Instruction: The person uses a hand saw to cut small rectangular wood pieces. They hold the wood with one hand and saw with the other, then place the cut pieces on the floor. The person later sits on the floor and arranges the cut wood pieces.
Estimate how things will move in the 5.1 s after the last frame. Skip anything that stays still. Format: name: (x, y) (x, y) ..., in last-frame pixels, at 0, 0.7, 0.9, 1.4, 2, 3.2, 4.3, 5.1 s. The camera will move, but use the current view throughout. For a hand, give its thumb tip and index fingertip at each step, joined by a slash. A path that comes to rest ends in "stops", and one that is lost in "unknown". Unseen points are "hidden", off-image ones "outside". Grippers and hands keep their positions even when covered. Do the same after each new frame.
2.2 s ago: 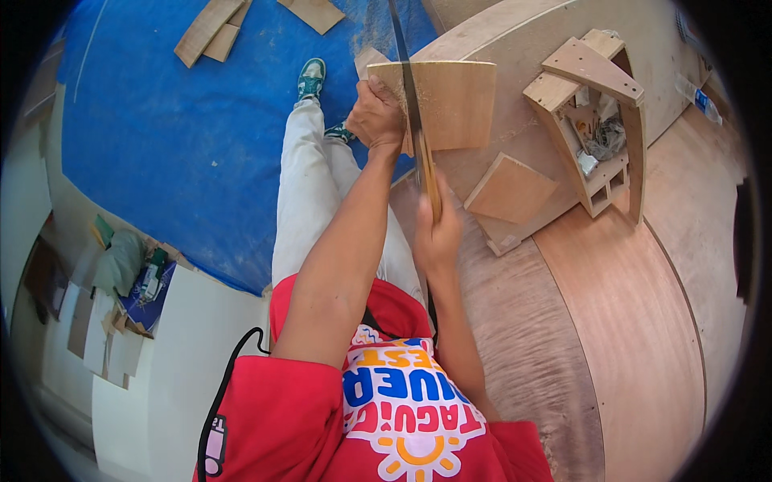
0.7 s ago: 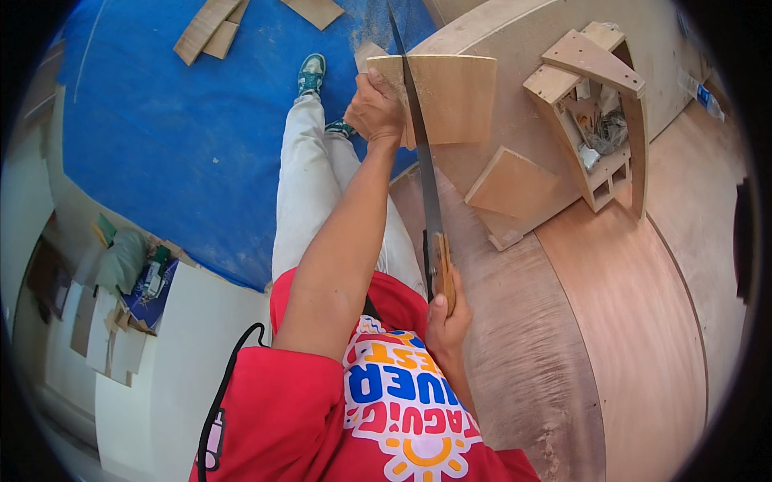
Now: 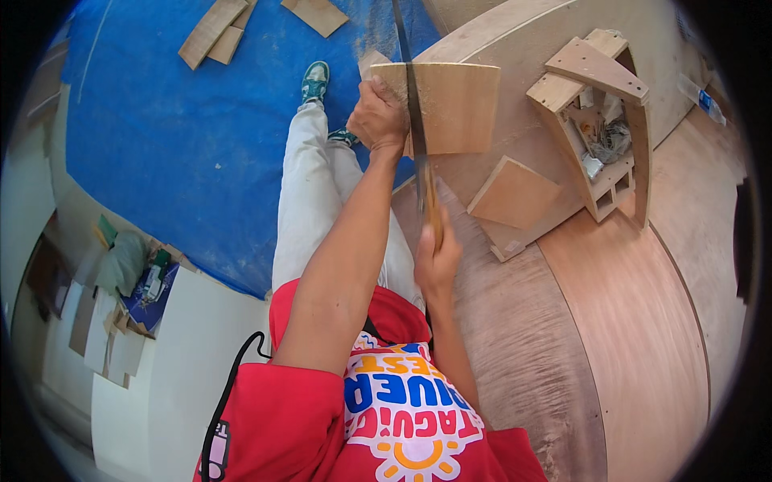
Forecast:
hand saw with wooden handle: (417, 133) (430, 126) (414, 116) (414, 134) (506, 217) (428, 337) (101, 146) (326, 40)
squarish light plywood board: (451, 108) (468, 146) (459, 113) (459, 118) (445, 112) (328, 174) (134, 108) (232, 24)
narrow plywood offcut: hidden (406, 136) (393, 110) (390, 102) (504, 156) (514, 195) hidden hidden
left hand: (377, 75)/(376, 92) (407, 126)/(394, 115) (386, 91)/(385, 104) (378, 84)/(383, 98) (495, 118)/(479, 116) (293, 159)/(294, 164) (131, 127)/(138, 135) (209, 30)/(218, 25)
right hand: (425, 231)/(436, 205) (458, 240)/(457, 213) (449, 205)/(453, 180) (430, 229)/(442, 204) (451, 323)/(475, 297) (379, 337)/(406, 321) (202, 151)/(229, 124) (321, 104)/(320, 104)

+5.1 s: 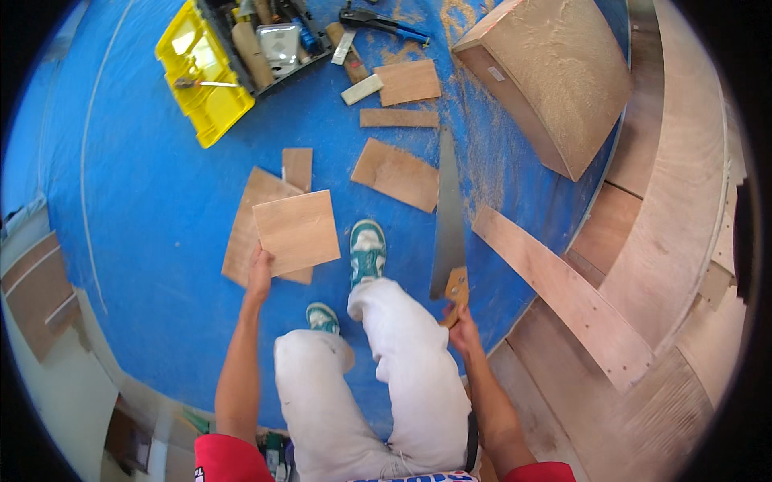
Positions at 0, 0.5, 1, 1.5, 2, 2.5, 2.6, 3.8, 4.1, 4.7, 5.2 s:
hand saw with wooden handle: (450, 229) (429, 240) (418, 243) stops
squarish light plywood board: (297, 231) (297, 192) (284, 216) (278, 217) (272, 233) (350, 189) (353, 190) (243, 211) (234, 197) stops
rectangular plywood piece: (397, 175) (397, 175) (391, 178) (384, 206) (407, 187) stops
large tapered plywood panel: (250, 229) (250, 229) (250, 229) (250, 229) (250, 229) (260, 226) (259, 224) (216, 239) (235, 231) (231, 239) (237, 240)
left hand: (268, 252)/(272, 235) (262, 201)/(269, 188) (257, 211)/(260, 210) (243, 216)/(254, 213) (240, 232)/(253, 225) (298, 223)/(269, 196) (294, 223)/(270, 196) (230, 248)/(218, 232) (251, 246)/(233, 230) (263, 239)/(236, 219) (209, 194)/(203, 182)
right hand: (463, 303)/(455, 298) (426, 295)/(439, 291) (389, 198)/(413, 155) (396, 206)/(396, 196) (313, 221)/(326, 190) (370, 197)/(372, 177) (369, 196)/(372, 179) (268, 204)/(255, 191) (269, 199)/(255, 185) (274, 203)/(262, 182) (298, 234)/(299, 209)

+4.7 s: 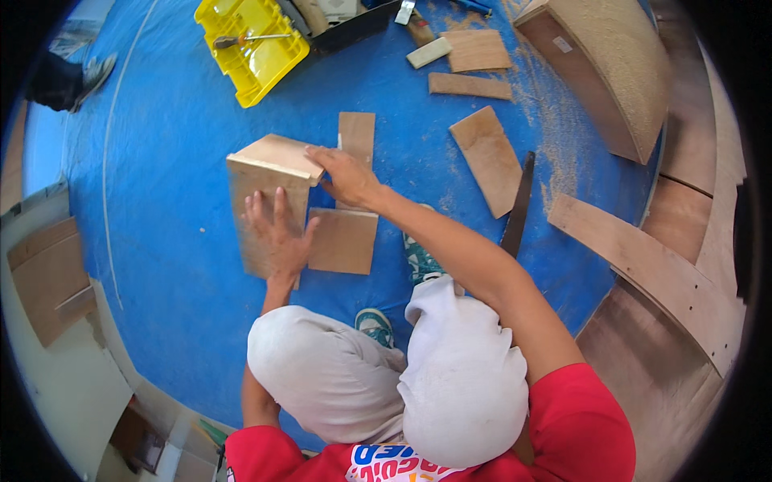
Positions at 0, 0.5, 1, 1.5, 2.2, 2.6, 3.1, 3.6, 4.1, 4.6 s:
squarish light plywood board: (280, 155) (282, 154) (282, 153) (277, 144) (318, 156) (321, 146) stops
large tapered plywood panel: (268, 219) (273, 223) (268, 235) (268, 222) (272, 209) (267, 212) (274, 210) (279, 211) (285, 214) (280, 217)
thin plywood strip: (470, 86) (470, 86) (470, 86) (470, 86) (470, 86) (470, 86) (470, 86) (470, 86) (415, 117) (394, 167)
left hand: (309, 219)/(277, 187) (244, 159)/(238, 147) (243, 161)/(242, 157) (249, 135)/(251, 147) (254, 115)/(250, 134) (249, 114)/(247, 131) (242, 113)/(243, 129) (226, 127)/(236, 141) (223, 127)/(237, 146) (219, 131)/(233, 144)
right hand: (324, 177)/(311, 150) (353, 218)/(355, 187) (297, 208)/(299, 165) (303, 169)/(302, 143) (322, 165)/(321, 130) (353, 216)/(360, 180) (353, 206)/(357, 178) (426, 115)/(442, 91) (416, 110)/(414, 98) (398, 142)/(402, 134)

